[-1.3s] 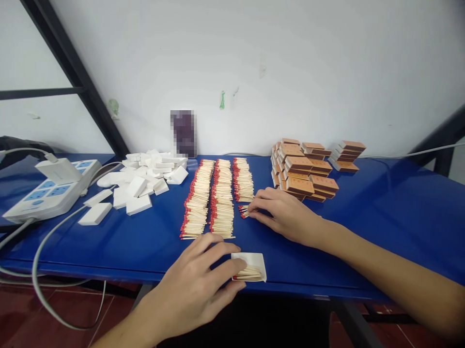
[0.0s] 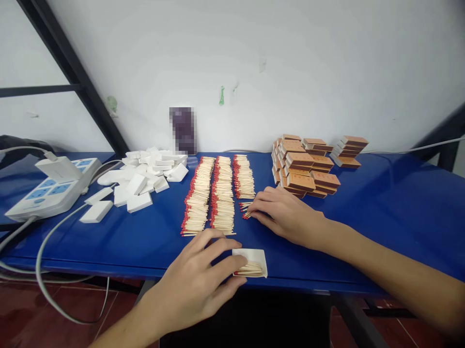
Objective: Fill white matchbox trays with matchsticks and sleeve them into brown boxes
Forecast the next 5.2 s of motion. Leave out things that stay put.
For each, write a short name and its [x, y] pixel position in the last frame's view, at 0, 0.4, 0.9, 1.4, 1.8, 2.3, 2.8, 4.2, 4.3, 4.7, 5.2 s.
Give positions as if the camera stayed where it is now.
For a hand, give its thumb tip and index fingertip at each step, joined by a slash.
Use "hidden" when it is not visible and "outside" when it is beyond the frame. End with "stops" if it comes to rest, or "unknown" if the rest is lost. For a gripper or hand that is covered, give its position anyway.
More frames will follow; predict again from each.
right hand: [253, 213]/[249, 218] [251, 216]/[251, 220] [251, 216]/[252, 220] [250, 216]/[249, 220] [251, 213]/[250, 219] [252, 214]/[250, 219] [254, 210]/[251, 213] [253, 206]/[251, 211] [253, 202]/[247, 204] [251, 198]/[249, 204] [249, 197]/[249, 203]

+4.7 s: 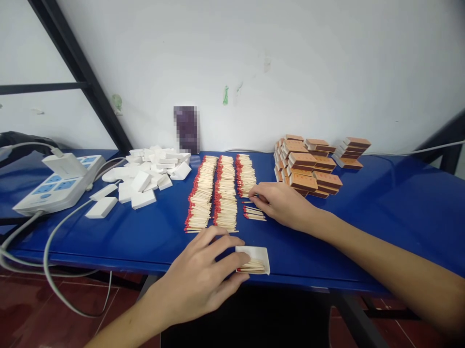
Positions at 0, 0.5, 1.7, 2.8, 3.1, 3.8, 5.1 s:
white matchbox tray: [252, 260] [252, 260] [249, 254] [248, 252] [247, 251] [244, 252] [251, 257]
small bunch of matchsticks: [254, 212] [253, 211] [252, 215] [257, 213] [257, 212] [243, 251] hidden
left hand: [244, 271]/[252, 263] [243, 270]/[252, 262] [243, 265]/[247, 257] [243, 262]/[246, 255] [241, 261]/[246, 255] [242, 264]/[241, 240] [247, 271]/[255, 251]
right hand: [253, 197]/[251, 202] [251, 195]/[251, 202] [252, 214]/[249, 218] [260, 214]/[255, 217] [262, 214]/[255, 216] [243, 255]/[240, 260] [267, 201]/[265, 207]

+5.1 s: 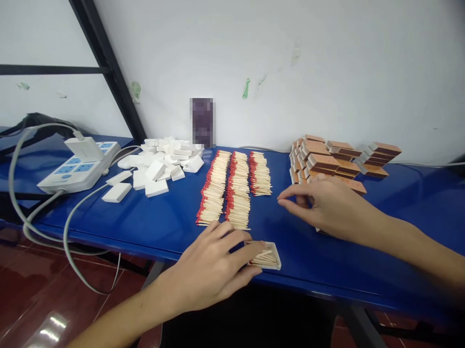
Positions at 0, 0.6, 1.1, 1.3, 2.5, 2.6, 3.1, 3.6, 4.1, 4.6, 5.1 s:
white matchbox tray: [262, 255] [266, 269] [263, 261] stops
small bunch of matchsticks: hidden hidden [261, 199] [261, 201] [262, 204] [262, 204] [262, 205] [261, 206] [262, 207] [266, 209] [266, 209]
left hand: [257, 268]/[266, 249] [259, 278]/[268, 256] [256, 275]/[264, 256] [256, 274]/[264, 256] [257, 275]/[264, 260] stops
right hand: [282, 201]/[279, 206] [270, 193]/[268, 196] [269, 199]/[271, 205] [270, 204]/[273, 210] [271, 205]/[268, 209] [270, 201]/[266, 203] [266, 200]/[260, 203] [265, 201]/[263, 205] [264, 201]/[262, 207] [267, 195]/[263, 197] [266, 194]/[263, 199]

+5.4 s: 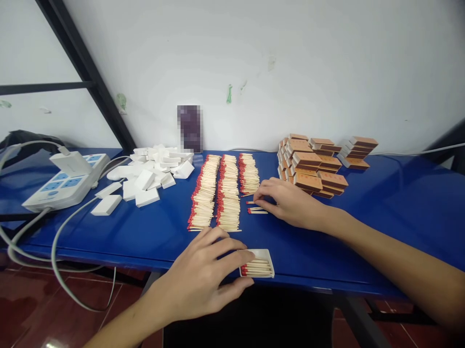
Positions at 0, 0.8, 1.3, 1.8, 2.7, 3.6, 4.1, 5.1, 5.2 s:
right hand: [257, 200]/[257, 205] [255, 194]/[250, 197] [258, 194]/[253, 198] [259, 199]/[258, 206] [260, 195]/[260, 200] [263, 197]/[262, 202] [264, 199]/[259, 203] [256, 201]/[254, 207] [256, 201]/[253, 206]

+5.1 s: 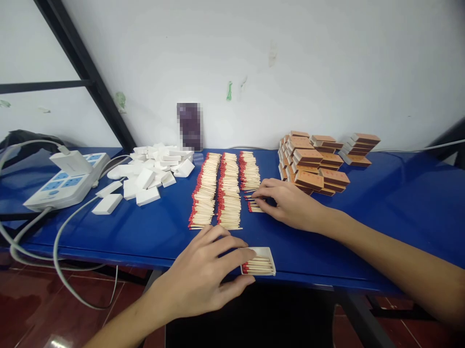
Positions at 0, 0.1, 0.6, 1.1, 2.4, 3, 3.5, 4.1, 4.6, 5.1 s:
white matchbox tray: [257, 261] [257, 261] [257, 261] [253, 252] [254, 254] [257, 251] [255, 250] [255, 249] [257, 248] [258, 252]
small bunch of matchsticks: [256, 205] [257, 205] [258, 209] [260, 211] [260, 212] [261, 213] [263, 211] [255, 245] [257, 243] hidden
left hand: [251, 274]/[257, 259] [251, 274]/[257, 259] [251, 275]/[257, 259] [247, 265]/[254, 238] [248, 268]/[257, 248] [252, 264]/[260, 245] [248, 260]/[260, 244] [247, 263]/[254, 222] [250, 261]/[257, 235] [249, 266]/[258, 244]
right hand: [257, 199]/[255, 205] [257, 199]/[254, 204] [257, 203]/[258, 208] [259, 214]/[253, 214] [259, 209]/[256, 216] [261, 211]/[256, 217] [267, 211]/[258, 215] [261, 248]/[253, 257] [271, 221]/[266, 223] [266, 231]/[274, 237]

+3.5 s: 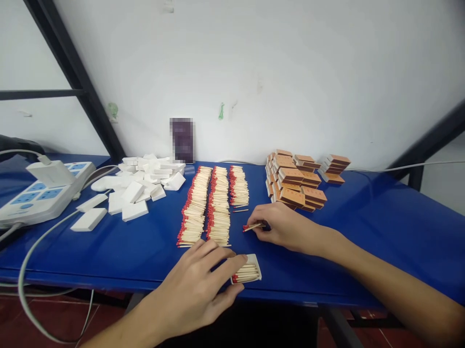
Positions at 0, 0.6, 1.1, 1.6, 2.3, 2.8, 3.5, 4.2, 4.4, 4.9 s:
white matchbox tray: [245, 269] [244, 268] [246, 266] [247, 271] [248, 276] [248, 276] [250, 278] [247, 276] stops
small bunch of matchsticks: [253, 226] [244, 263] [246, 262] hidden hidden hidden hidden hidden hidden hidden
few loose matchsticks: hidden [252, 230] [252, 230] [252, 230] [252, 231] [253, 233] [257, 235] [255, 268] [242, 267] hidden
left hand: [238, 280]/[249, 263] [237, 282]/[243, 240] [239, 280]/[247, 253] [238, 287]/[248, 263] [239, 291]/[252, 273] [237, 290]/[251, 277] [235, 292]/[254, 273] [239, 291]/[245, 265] [239, 293]/[243, 257] [237, 292]/[247, 278]
right hand: [256, 227]/[248, 231] [250, 266]/[243, 276] [260, 239]/[255, 240] [255, 247]/[263, 254] [254, 229]/[259, 232] [258, 234]/[268, 237] [262, 237]/[272, 241] [266, 270]/[269, 276] [252, 276]/[259, 280] [255, 233]/[255, 238]

